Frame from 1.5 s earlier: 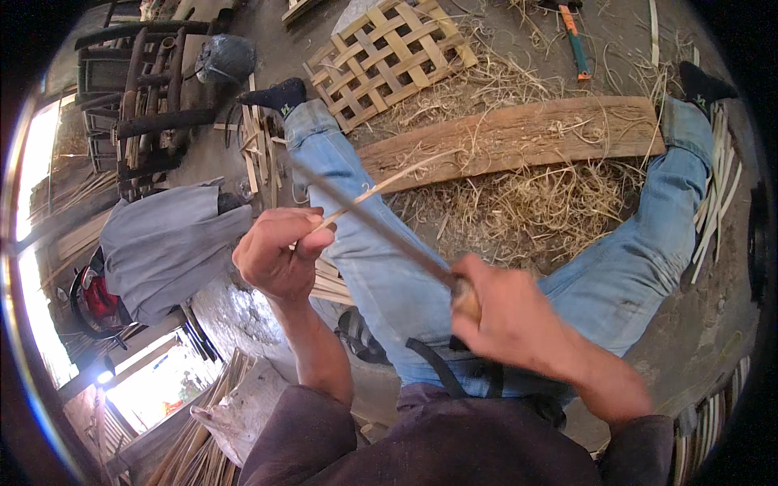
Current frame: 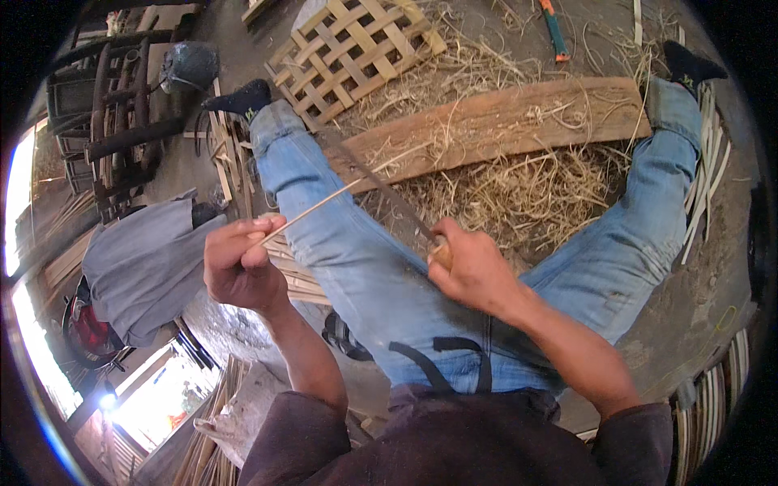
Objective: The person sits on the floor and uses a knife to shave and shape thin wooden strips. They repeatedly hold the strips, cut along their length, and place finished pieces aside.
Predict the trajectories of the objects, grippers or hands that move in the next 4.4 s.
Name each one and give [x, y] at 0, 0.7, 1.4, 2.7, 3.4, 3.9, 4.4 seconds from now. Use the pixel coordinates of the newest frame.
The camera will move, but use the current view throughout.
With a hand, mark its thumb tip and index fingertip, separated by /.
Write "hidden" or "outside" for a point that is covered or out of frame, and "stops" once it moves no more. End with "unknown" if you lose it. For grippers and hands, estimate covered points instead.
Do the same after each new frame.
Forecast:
long knife with wooden handle: [395, 200] [405, 193] [395, 192] [387, 213] [355, 206] [379, 191] [383, 201]
thin pale wooden strip: [334, 194] [334, 185] [332, 188] [350, 183] [327, 178] [334, 180] [334, 176]
left hand: [258, 260]/[251, 234] [240, 238]/[242, 241] [236, 248]/[239, 251] [226, 275]/[273, 250] [231, 239]/[206, 201] [228, 238]/[221, 195] [217, 232]/[218, 182]
right hand: [439, 257]/[447, 241] [431, 248]/[437, 223] [439, 247]/[446, 227] [418, 254]/[424, 234] [392, 281]/[400, 257] [410, 257]/[418, 237] [416, 242]/[420, 220]

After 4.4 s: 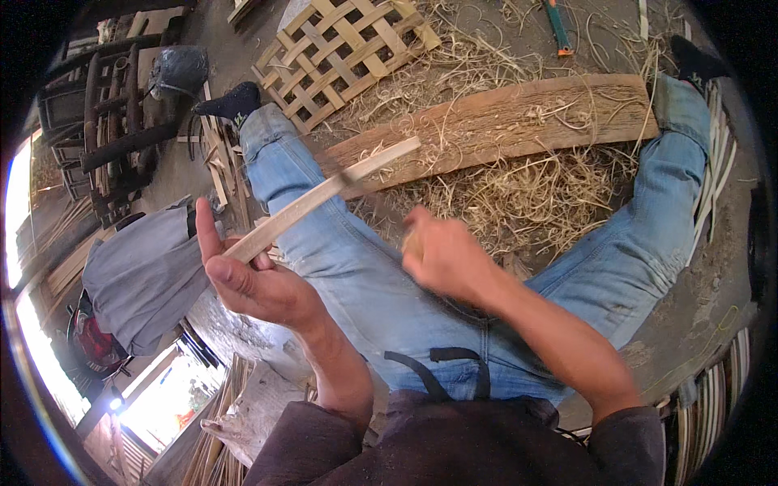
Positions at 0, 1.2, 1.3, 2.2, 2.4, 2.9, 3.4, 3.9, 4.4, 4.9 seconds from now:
long knife with wooden handle: [376, 209] [417, 179] [432, 173] [322, 262] [356, 239] [390, 200] [404, 199] [418, 195] [446, 194] [414, 199]
thin pale wooden strip: [319, 194] [342, 192] [338, 192] [317, 224] [314, 226] [312, 224] [313, 225] [312, 221] [286, 241] [330, 232]
left hand: [200, 267]/[200, 207] [216, 293]/[264, 256] [209, 287]/[262, 250] [197, 304]/[230, 290] [195, 304]/[227, 291] [191, 293]/[221, 285] [192, 297]/[224, 288] [194, 292]/[226, 284] [186, 353]/[213, 349] [225, 306]/[252, 300]
right hand: [411, 252]/[415, 227] [448, 230]/[456, 211] [451, 219]/[461, 205] [389, 297]/[397, 282] [400, 281]/[408, 264] [426, 249]/[434, 232] [436, 249]/[445, 236] [450, 243]/[459, 229] [455, 230]/[464, 214] [443, 234]/[452, 224]

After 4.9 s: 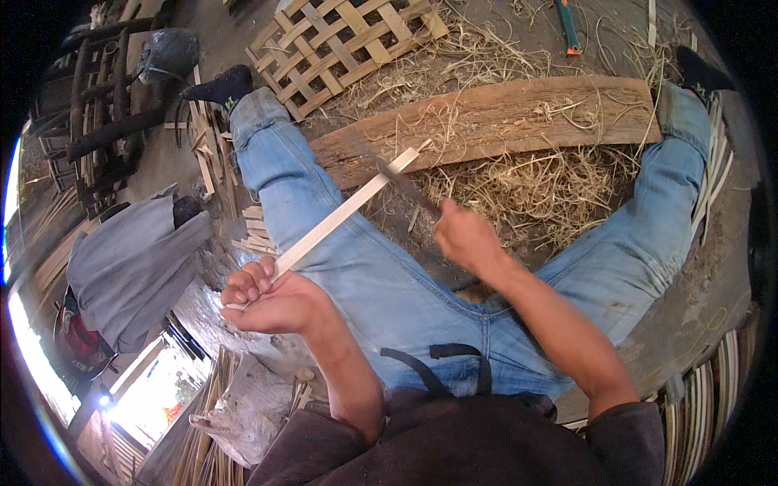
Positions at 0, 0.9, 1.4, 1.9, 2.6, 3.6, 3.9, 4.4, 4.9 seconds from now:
long knife with wooden handle: [411, 192] [425, 171] [434, 175] [422, 178] [416, 189] [524, 172] [532, 206] [448, 259] [451, 245]
thin pale wooden strip: [326, 227] [322, 227] [324, 232] [330, 243] [315, 235] [390, 310] [405, 306] [416, 328] [416, 332]
left hand: [215, 307]/[243, 300] [213, 306]/[242, 303] [220, 315]/[249, 312] [259, 360]/[282, 336] [221, 323]/[247, 319] [292, 368]/[311, 369] [292, 400]/[321, 395] [413, 330]/[435, 341] [415, 328]/[435, 344]
right hand: [440, 229]/[450, 219] [458, 219]/[468, 204] [469, 220]/[480, 207] [451, 224]/[458, 208] [450, 235]/[462, 218] [479, 191]/[498, 187] [478, 226]/[485, 223] [455, 311]/[471, 275] [533, 282]/[536, 275]

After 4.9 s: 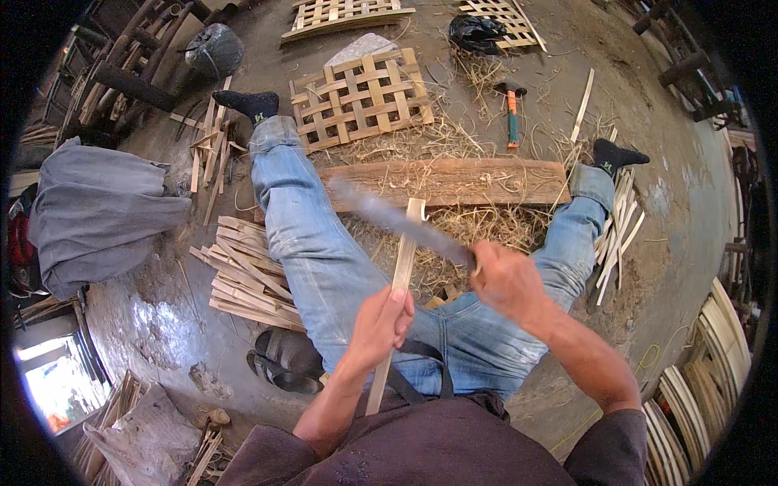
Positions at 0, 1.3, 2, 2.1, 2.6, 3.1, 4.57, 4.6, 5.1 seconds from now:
long knife with wooden handle: [425, 236] [435, 253] [428, 253] [442, 231] [422, 269] [456, 189] [465, 210] [467, 207] [470, 205]
thin pale wooden strip: [396, 295] [396, 299] [412, 303] [404, 302] [392, 304] [384, 286] hidden hidden hidden
rough tan wooden strip: hidden hidden hidden hidden hidden hidden [226, 273] [227, 270] [169, 287]
left hand: [398, 287]/[409, 311] [398, 301]/[406, 316] [409, 302]/[415, 284] [405, 293]/[409, 276] [394, 286]/[415, 288] [383, 263]/[406, 260] [259, 279]/[252, 280] [265, 282]/[257, 283] [178, 280]/[189, 271]
right hand: [482, 265]/[485, 255] [499, 277]/[504, 267] [494, 267]/[492, 262] [499, 255]/[497, 249] [487, 274]/[489, 266] [467, 229]/[475, 213] [474, 254]/[486, 236] [475, 253]/[487, 235] [475, 239]/[488, 224]

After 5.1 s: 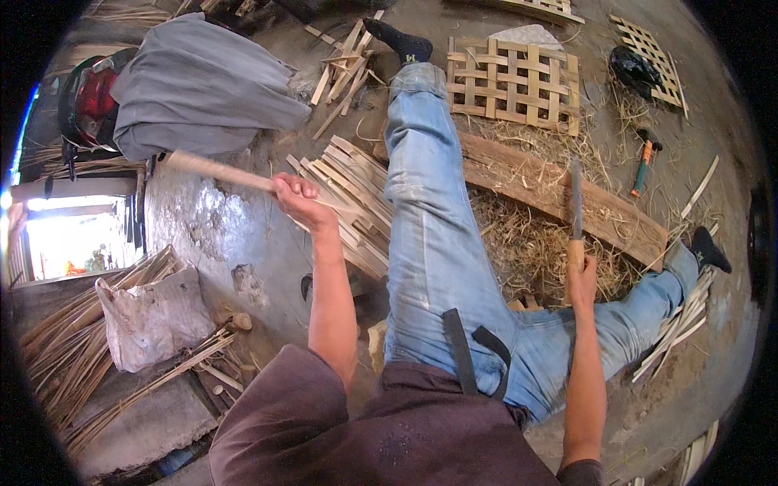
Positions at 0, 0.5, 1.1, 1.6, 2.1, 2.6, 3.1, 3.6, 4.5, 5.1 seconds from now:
long knife with wooden handle: [576, 231] [613, 251] [580, 226] [533, 226] [475, 182] [475, 187] [499, 194] [500, 188] [537, 202] [458, 201]
rough tan wooden strip: [260, 183] [435, 110] [489, 144] [517, 150] [516, 158] [497, 158] [493, 158] [495, 157] [476, 165] [484, 167]
left hand: [274, 180]/[289, 176] [436, 101]/[440, 87] [398, 95]/[438, 84] [446, 124]/[470, 147] [441, 147]/[464, 165] [416, 143]/[444, 166] [410, 139]/[440, 162] [417, 136]/[439, 159] [354, 143]/[399, 164] [397, 139]/[423, 148]
right hand: [568, 265]/[583, 257] [591, 269]/[603, 264] [560, 289]/[587, 239] [524, 259]/[537, 239] [494, 245]/[505, 221] [497, 244]/[502, 227] [493, 233]/[512, 215] [504, 234]/[509, 230] [528, 240]/[538, 240] [480, 260]/[492, 245]

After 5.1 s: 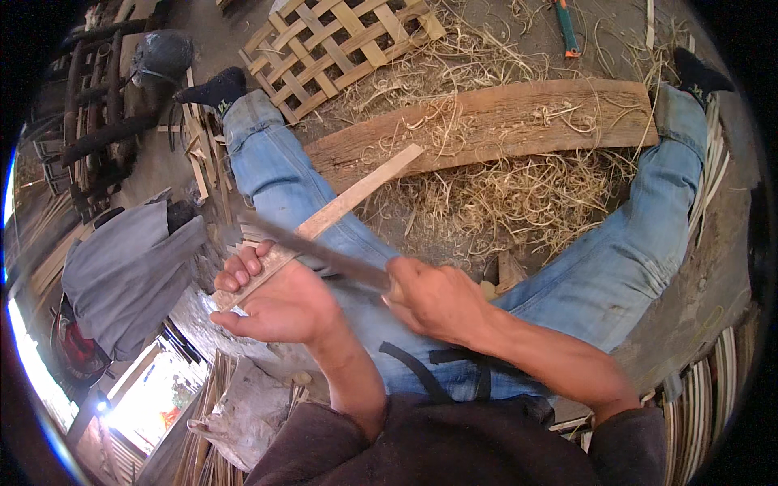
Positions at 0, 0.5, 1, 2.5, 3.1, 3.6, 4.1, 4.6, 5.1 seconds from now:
long knife with wooden handle: [334, 259] [356, 248] [372, 228] [329, 254] [420, 185] [434, 189] [389, 231] [425, 199] [421, 179]
rough tan wooden strip: [319, 224] [318, 231] [317, 230] [313, 232] [307, 223] [303, 228] [312, 237] [345, 243] [351, 247]
left hand: [208, 318]/[236, 291] [210, 324]/[240, 298] [209, 322]/[238, 294] [207, 323]/[233, 292] [208, 312]/[224, 280] [202, 315]/[222, 286] [208, 338]/[232, 294] [252, 402]/[297, 338] [261, 411]/[303, 346]
right hand: [394, 302]/[402, 274] [421, 280]/[433, 266] [423, 274]/[431, 245] [387, 298]/[397, 276] [446, 234]/[451, 212] [458, 238]/[469, 217] [422, 274]/[428, 248] [454, 254]/[450, 227] [464, 225]/[467, 204]

